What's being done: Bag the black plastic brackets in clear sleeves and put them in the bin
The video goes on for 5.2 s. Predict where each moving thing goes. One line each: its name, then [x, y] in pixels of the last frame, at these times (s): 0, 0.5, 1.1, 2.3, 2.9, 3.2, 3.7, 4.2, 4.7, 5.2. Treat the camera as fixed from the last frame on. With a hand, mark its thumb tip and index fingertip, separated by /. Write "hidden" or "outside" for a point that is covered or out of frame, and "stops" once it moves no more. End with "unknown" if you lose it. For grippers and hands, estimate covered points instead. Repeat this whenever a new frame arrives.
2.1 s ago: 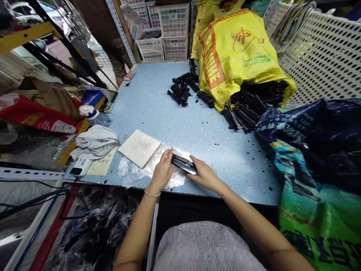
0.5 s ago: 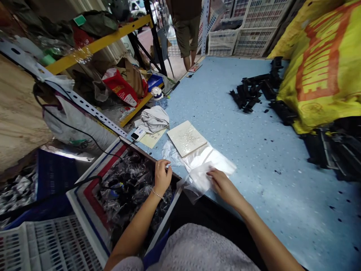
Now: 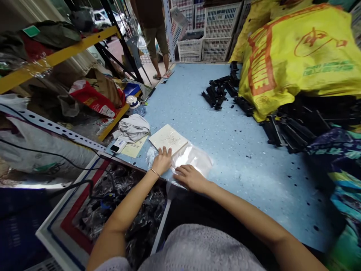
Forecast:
stack of clear plastic sleeves: [191, 163] [185, 164] [184, 168] hidden [189, 166] stops
left hand: [169, 162]/[171, 150] [162, 156]/[167, 144] [164, 158]/[168, 149] [223, 91]/[220, 87] [225, 132]/[222, 121] [236, 132]/[232, 120] [227, 158]/[232, 142] [240, 139]/[246, 123] [263, 153]/[277, 140] [202, 120]/[194, 110]
right hand: [183, 179]/[177, 174] [195, 154]/[192, 153] [184, 147]/[187, 144] [232, 82]/[231, 82] [337, 105]/[337, 107] [287, 118]/[297, 119] [327, 126]/[323, 138] [311, 132]/[304, 128] [297, 145]/[290, 138] [276, 145]/[274, 143]

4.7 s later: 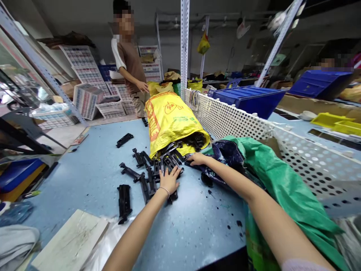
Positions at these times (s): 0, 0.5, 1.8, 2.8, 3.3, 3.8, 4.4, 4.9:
left hand: [179, 183]/[181, 169] [112, 186]/[101, 179] [148, 225]/[140, 208] [155, 209]/[154, 193] [145, 207]/[156, 210] [157, 248]/[153, 226] [152, 202]/[150, 192] [142, 214]/[145, 200]
right hand: [192, 165]/[188, 162] [180, 173]/[180, 172] [156, 233]/[163, 241] [162, 191]/[163, 199] [149, 248]/[156, 239] [151, 216]/[156, 224] [172, 184]/[170, 188] [149, 196]/[153, 199]

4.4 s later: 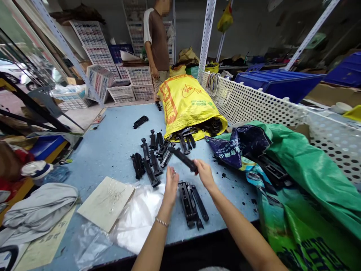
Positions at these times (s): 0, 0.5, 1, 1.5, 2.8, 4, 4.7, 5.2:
black plastic bracket set: hidden hidden hidden hidden hidden hidden [178, 179] [160, 191]
left hand: [176, 174]/[172, 167] [171, 180]/[170, 171] [172, 196]/[166, 186] [175, 173]/[170, 166] [161, 177]/[174, 166] unknown
right hand: [193, 161]/[189, 165] [174, 168]/[176, 172] [181, 157]/[184, 156] [181, 187]/[182, 187] [173, 189]/[179, 199] [184, 158]/[184, 159] [190, 177]/[191, 184] [170, 185]/[175, 195]

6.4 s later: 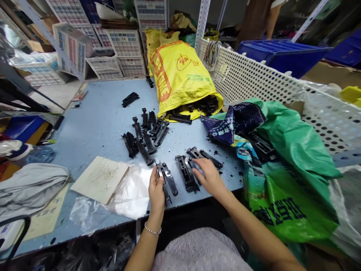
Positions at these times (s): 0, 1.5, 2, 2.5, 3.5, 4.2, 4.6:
black plastic bracket set: [165, 182] [150, 195] [115, 224] hidden hidden hidden hidden
clear plastic sleeve: hidden [130, 184] [118, 220] hidden hidden hidden hidden
black plastic bracket set: [186, 173] [180, 175] [180, 175] [168, 178] [154, 174] [156, 198] [127, 207]
clear plastic sleeve: hidden hidden hidden hidden [131, 187] [135, 187] [129, 203]
left hand: [162, 174]/[156, 166] [133, 193]/[134, 177] [130, 268]/[137, 245] [80, 259]/[77, 267] [136, 196]/[137, 198] [141, 202]/[140, 182] [139, 252]/[145, 234]
right hand: [192, 173]/[190, 161] [163, 197]/[157, 202] [162, 205]/[153, 198] [178, 170]/[163, 169] [155, 181]/[152, 186] [158, 198]/[159, 206] [155, 213]/[149, 206]

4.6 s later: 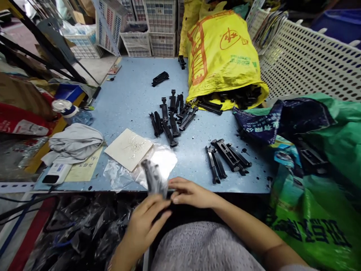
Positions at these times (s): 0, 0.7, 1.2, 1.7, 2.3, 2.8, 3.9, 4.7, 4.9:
black plastic bracket set: [215, 164] [197, 164] [191, 161] [185, 161] [182, 167] [184, 182] hidden hidden hidden
clear plastic sleeve: hidden hidden [156, 166] [152, 165] [157, 166] [160, 159] hidden hidden hidden
black plastic bracket set: [228, 155] [228, 155] [228, 155] [228, 155] [228, 155] [228, 155] [219, 160] [159, 163] [167, 163]
left hand: [161, 220]/[168, 207] [149, 167]/[150, 165] [162, 178]/[163, 175] [160, 174]/[166, 172] [160, 176]/[166, 172] [161, 171]/[165, 155] unknown
right hand: [178, 192]/[172, 184] [199, 171]/[194, 165] [192, 170]/[188, 168] [186, 172]/[180, 170] [184, 178]/[178, 174] [191, 190]/[182, 181] [221, 158]/[223, 151] [168, 172]/[164, 173] [172, 176]/[169, 166]

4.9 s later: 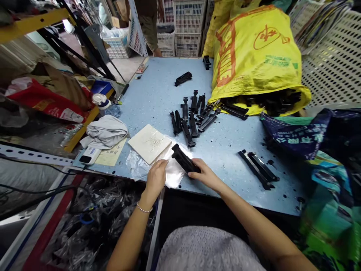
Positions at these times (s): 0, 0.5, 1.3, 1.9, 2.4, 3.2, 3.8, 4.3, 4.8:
black plastic bracket set: [258, 169] [258, 169] [258, 169] [214, 165] [191, 167] [193, 165] [184, 164] hidden hidden
clear plastic sleeve: hidden hidden hidden [178, 163] [173, 162] [167, 158] [181, 156] hidden hidden
black plastic bracket set: [188, 134] [188, 134] [188, 134] [188, 134] [188, 134] [188, 134] [188, 134] [188, 134] [199, 131]
left hand: [163, 168]/[170, 162] [182, 186]/[190, 169] [144, 204]/[141, 202] [178, 163]/[175, 164] [163, 163]/[169, 154] [167, 177]/[171, 163] [174, 182]/[183, 166] [139, 216]/[146, 206] [169, 186]/[172, 180]
right hand: [188, 175]/[186, 164] [182, 172]/[182, 159] [215, 177]/[208, 170] [216, 172]/[210, 166] [193, 174]/[188, 169] [188, 171]/[186, 174] [187, 169]/[189, 153] [184, 158]/[181, 154] [207, 138]/[203, 136]

